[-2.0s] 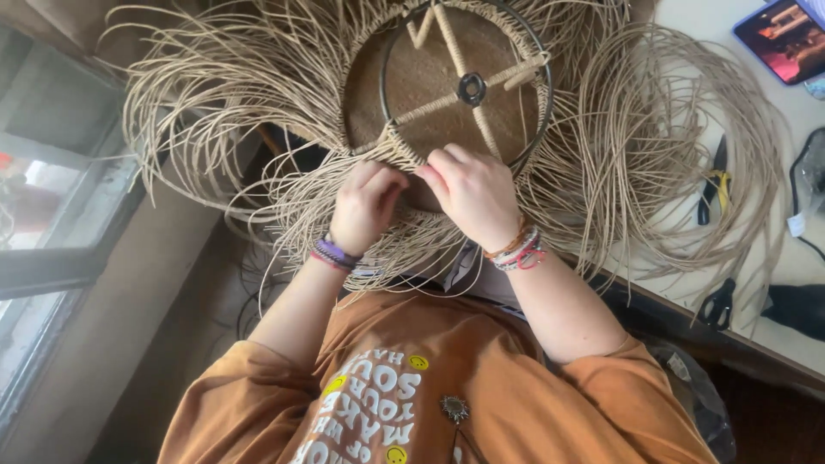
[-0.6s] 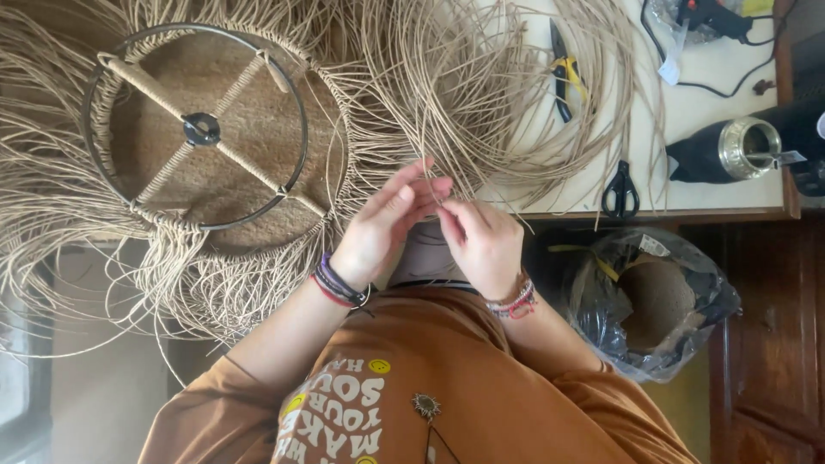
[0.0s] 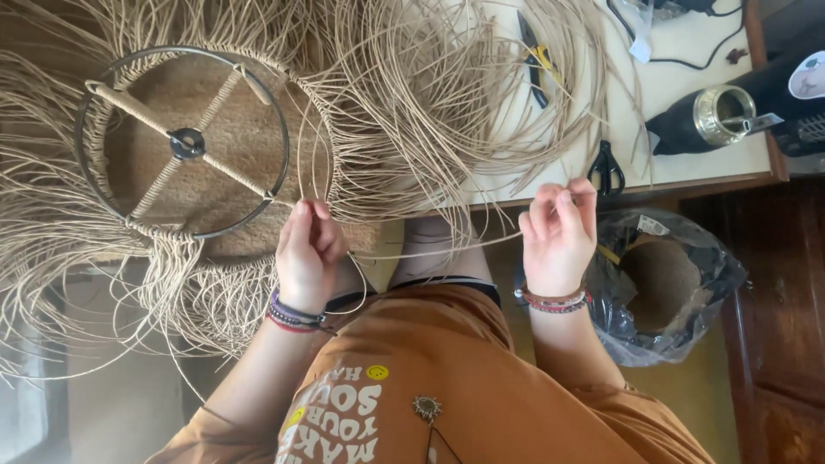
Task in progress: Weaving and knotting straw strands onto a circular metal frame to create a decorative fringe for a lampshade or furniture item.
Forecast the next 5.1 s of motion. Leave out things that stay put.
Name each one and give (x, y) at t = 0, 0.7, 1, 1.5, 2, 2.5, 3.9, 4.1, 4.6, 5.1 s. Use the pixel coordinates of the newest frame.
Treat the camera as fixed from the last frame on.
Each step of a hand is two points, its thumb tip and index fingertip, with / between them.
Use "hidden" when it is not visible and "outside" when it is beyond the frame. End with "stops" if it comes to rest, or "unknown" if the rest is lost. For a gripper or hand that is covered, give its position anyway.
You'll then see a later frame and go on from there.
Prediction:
long tan straw strand: (423, 253) (429, 240) (428, 262) (454, 217) (363, 229) (352, 221) (327, 260) (290, 264) (346, 271) (323, 257)
left hand: (300, 205)/(324, 217) (425, 282)/(437, 286) (342, 186)/(373, 175) (447, 266)/(452, 276) (313, 199)/(350, 189) (330, 217)/(356, 201) (261, 293)/(279, 277) (182, 307)/(202, 299) (288, 287)/(294, 275) (202, 286)/(229, 278)
right hand: (564, 195)/(568, 189) (437, 180)/(433, 201) (465, 283)/(477, 300) (457, 196)/(451, 218) (423, 254)/(427, 279) (402, 241)/(420, 268) (364, 240)/(366, 247) (374, 237)/(376, 247) (374, 239)/(374, 243) (409, 232)/(416, 237)

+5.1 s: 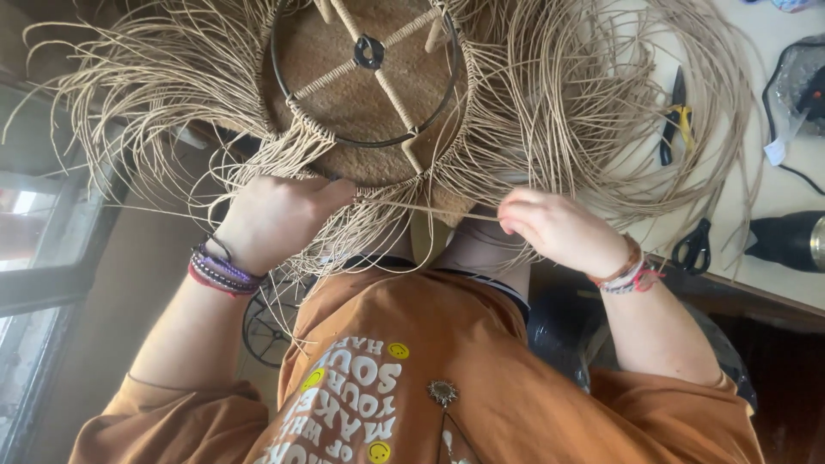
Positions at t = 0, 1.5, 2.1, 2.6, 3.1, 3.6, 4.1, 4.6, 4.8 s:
long tan straw strand: (428, 210) (405, 185) (412, 155) (401, 155) (398, 161) (395, 164) (389, 156) (383, 147) (350, 163)
left hand: (325, 188)/(344, 192) (412, 204)/(403, 212) (405, 130)/(405, 134) (339, 153)/(346, 111) (294, 163)/(271, 169) (374, 221)/(375, 189) (320, 62)/(327, 122) (302, 15)/(313, 77) (332, 147)/(342, 197)
right hand: (508, 222)/(508, 230) (428, 180)/(408, 166) (426, 167)/(421, 153) (398, 188)/(398, 190) (406, 192)/(402, 194) (392, 188)/(390, 185) (400, 178)/(396, 178) (396, 191)/(396, 201) (383, 219)/(380, 224)

